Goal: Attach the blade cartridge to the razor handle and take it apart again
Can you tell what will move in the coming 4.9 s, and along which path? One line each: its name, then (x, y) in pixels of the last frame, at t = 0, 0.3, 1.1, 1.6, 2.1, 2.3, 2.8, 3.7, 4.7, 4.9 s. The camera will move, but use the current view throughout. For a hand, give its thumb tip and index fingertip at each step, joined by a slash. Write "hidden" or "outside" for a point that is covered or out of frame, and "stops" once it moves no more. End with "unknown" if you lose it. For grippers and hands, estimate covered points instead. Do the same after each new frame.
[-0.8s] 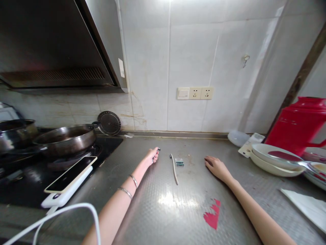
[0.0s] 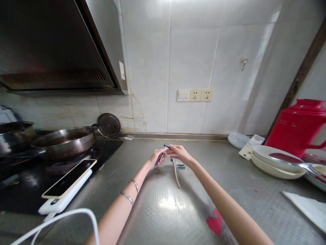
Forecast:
black and silver razor handle: (160, 157) (160, 157) (158, 154) (158, 153) (157, 152) (158, 152) (163, 156) (165, 160) (168, 160) (168, 162)
dark green blade cartridge: (167, 146) (167, 147) (167, 151) (166, 154) (166, 154) (166, 154) (166, 154) (166, 154) hidden hidden
white toothbrush: (176, 173) (176, 173) (176, 173) (176, 173) (176, 173) (175, 171) (186, 149) (182, 155) (189, 154) (182, 156)
left hand: (165, 148)/(167, 158) (165, 148)/(167, 157) (162, 145)/(165, 153) (161, 143)/(164, 152) (160, 145)/(163, 151) (159, 145)/(163, 151) (167, 152)/(166, 152) (172, 161)/(168, 161) (174, 161)/(170, 161) (174, 162)/(170, 162)
right hand: (169, 145)/(166, 148) (168, 146)/(166, 148) (168, 150)/(166, 152) (173, 150)/(170, 146) (175, 171)/(173, 164) (174, 172)/(172, 166) (191, 154)/(186, 150) (187, 156)/(182, 155) (190, 155)/(187, 153) (187, 157)/(183, 154)

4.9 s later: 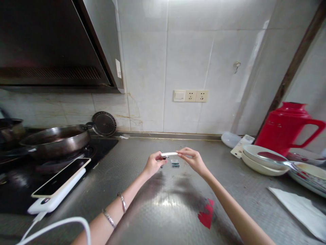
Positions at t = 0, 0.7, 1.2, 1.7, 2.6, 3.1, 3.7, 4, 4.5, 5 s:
white toothbrush: (176, 154) (182, 151) (178, 152) (178, 154) (179, 154) (181, 154) (183, 153) (182, 151) (184, 147) (177, 156)
left hand: (169, 160)/(164, 160) (168, 160)/(163, 160) (168, 160)/(164, 160) (168, 160)/(163, 160) (168, 160)/(163, 160) (167, 159)/(163, 159) (167, 157)/(163, 156) (167, 157)/(162, 156) (165, 155)/(161, 155) (158, 152)/(163, 157)
right hand: (181, 155)/(177, 153) (184, 153)/(181, 151) (182, 154)/(179, 152) (182, 155)/(178, 153) (182, 155)/(178, 154) (183, 155)/(179, 154) (185, 155)/(182, 154) (184, 154)/(181, 150) (184, 149)/(182, 146) (177, 157)/(176, 150)

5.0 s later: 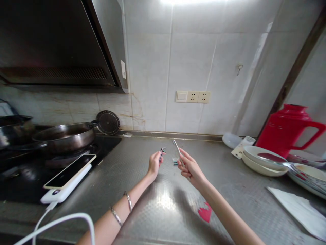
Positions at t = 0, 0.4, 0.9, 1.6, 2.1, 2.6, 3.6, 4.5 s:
white toothbrush: (180, 154) (176, 164) (176, 166) (174, 168) (174, 170) (174, 166) (171, 170) (176, 168)
left hand: (161, 150)/(166, 155) (162, 153)/(165, 158) (163, 154)/(165, 160) (164, 155)/(166, 160) (166, 157)/(168, 160) (167, 157)/(168, 161) (166, 156)/(167, 162) (166, 157)/(169, 160)
right hand: (180, 155)/(178, 148) (175, 166)/(173, 158) (176, 166)/(175, 158) (174, 167)/(174, 159) (174, 169)/(175, 161) (173, 168)/(174, 159) (170, 169)/(173, 161) (175, 170)/(176, 161)

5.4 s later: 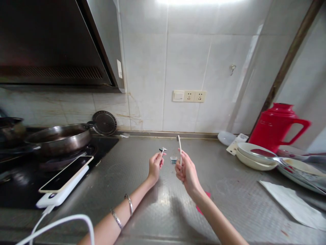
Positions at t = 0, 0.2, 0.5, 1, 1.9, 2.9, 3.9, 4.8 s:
black and silver razor handle: (161, 157) (163, 159) (162, 159) (164, 160) (166, 165) (167, 165) (164, 160) (165, 160)
white toothbrush: (181, 154) (184, 145) (182, 149) (178, 155) (178, 155) (183, 155) stops
left hand: (162, 153)/(166, 155) (164, 154)/(167, 157) (167, 155)/(163, 158) (168, 155)/(169, 158) (169, 156)/(171, 162) (170, 157)/(171, 163) (169, 158)/(169, 162) (169, 159)/(168, 164)
right hand: (181, 154)/(177, 150) (185, 141)/(182, 150) (183, 146)/(185, 157) (178, 152)/(182, 162) (180, 151)/(182, 161) (184, 152)/(187, 161) stops

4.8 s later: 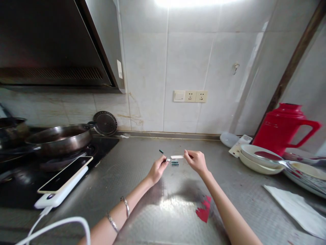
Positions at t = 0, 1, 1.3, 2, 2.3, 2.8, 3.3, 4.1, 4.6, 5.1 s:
black and silver razor handle: (165, 162) (165, 164) (165, 163) (165, 162) (165, 163) (165, 162) (163, 163) (161, 166) (161, 168) (162, 169)
white toothbrush: (184, 157) (183, 156) (180, 151) (169, 169) (171, 171) (170, 171) (167, 178) (170, 154) (173, 157) (174, 157)
right hand: (184, 152)/(190, 162) (183, 151)/(189, 161) (180, 152)/(176, 155) (170, 172)/(166, 182) (170, 176)/(166, 184) (171, 173)/(168, 182) (169, 178)/(165, 185) (170, 151)/(177, 163) (174, 154)/(180, 164) (176, 154)/(181, 165)

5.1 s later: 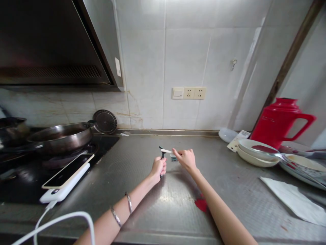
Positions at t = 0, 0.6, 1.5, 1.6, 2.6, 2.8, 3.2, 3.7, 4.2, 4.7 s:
black and silver razor handle: (162, 163) (161, 162) (160, 160) (160, 161) (159, 156) stops
white toothbrush: (173, 152) (178, 154) (177, 154) (177, 153) (179, 145) (177, 148) (173, 161) (170, 168) stops
right hand: (175, 149)/(180, 160) (178, 150)/(183, 160) (177, 150)/(182, 160) (177, 150)/(182, 160) (177, 148)/(178, 149) (176, 149)/(177, 155) (173, 159)/(175, 164) (170, 164)/(171, 167) (176, 153)/(175, 154) (175, 157)/(174, 158)

